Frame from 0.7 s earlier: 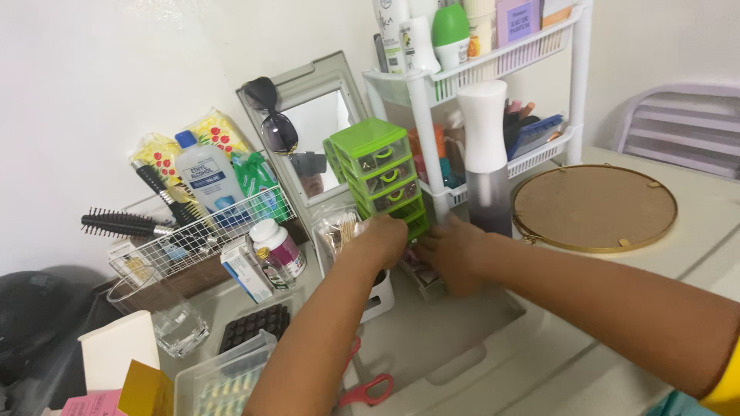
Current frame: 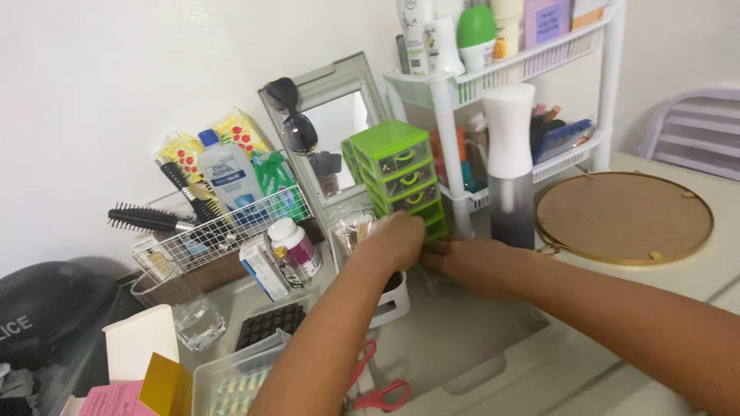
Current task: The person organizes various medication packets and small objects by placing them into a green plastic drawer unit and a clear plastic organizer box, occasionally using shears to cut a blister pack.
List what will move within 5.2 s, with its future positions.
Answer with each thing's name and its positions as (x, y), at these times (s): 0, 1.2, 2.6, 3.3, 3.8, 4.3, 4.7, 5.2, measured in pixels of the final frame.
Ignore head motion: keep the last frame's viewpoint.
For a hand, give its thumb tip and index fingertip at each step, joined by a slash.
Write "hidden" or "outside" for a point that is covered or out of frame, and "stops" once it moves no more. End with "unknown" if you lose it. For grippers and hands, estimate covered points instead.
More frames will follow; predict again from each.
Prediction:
small clear drawer with green handle: (434, 270) (425, 264) (422, 260) (404, 243) (413, 255) stops
red-handled scissors: (365, 393) (365, 393) (365, 393) (365, 393) (328, 409) (313, 413) outside outside
left hand: (407, 252)/(411, 244) (429, 193)/(397, 135) (430, 208)/(401, 136) (425, 189)/(394, 128) (273, 370)/(280, 363) outside/(269, 410) outside outside
right hand: (465, 276)/(424, 259) (447, 289)/(415, 258) (445, 267)/(432, 260) (431, 247)/(432, 249) (380, 395)/(351, 377) (371, 402)/(336, 376) (379, 394)/(343, 376) outside/(362, 398)

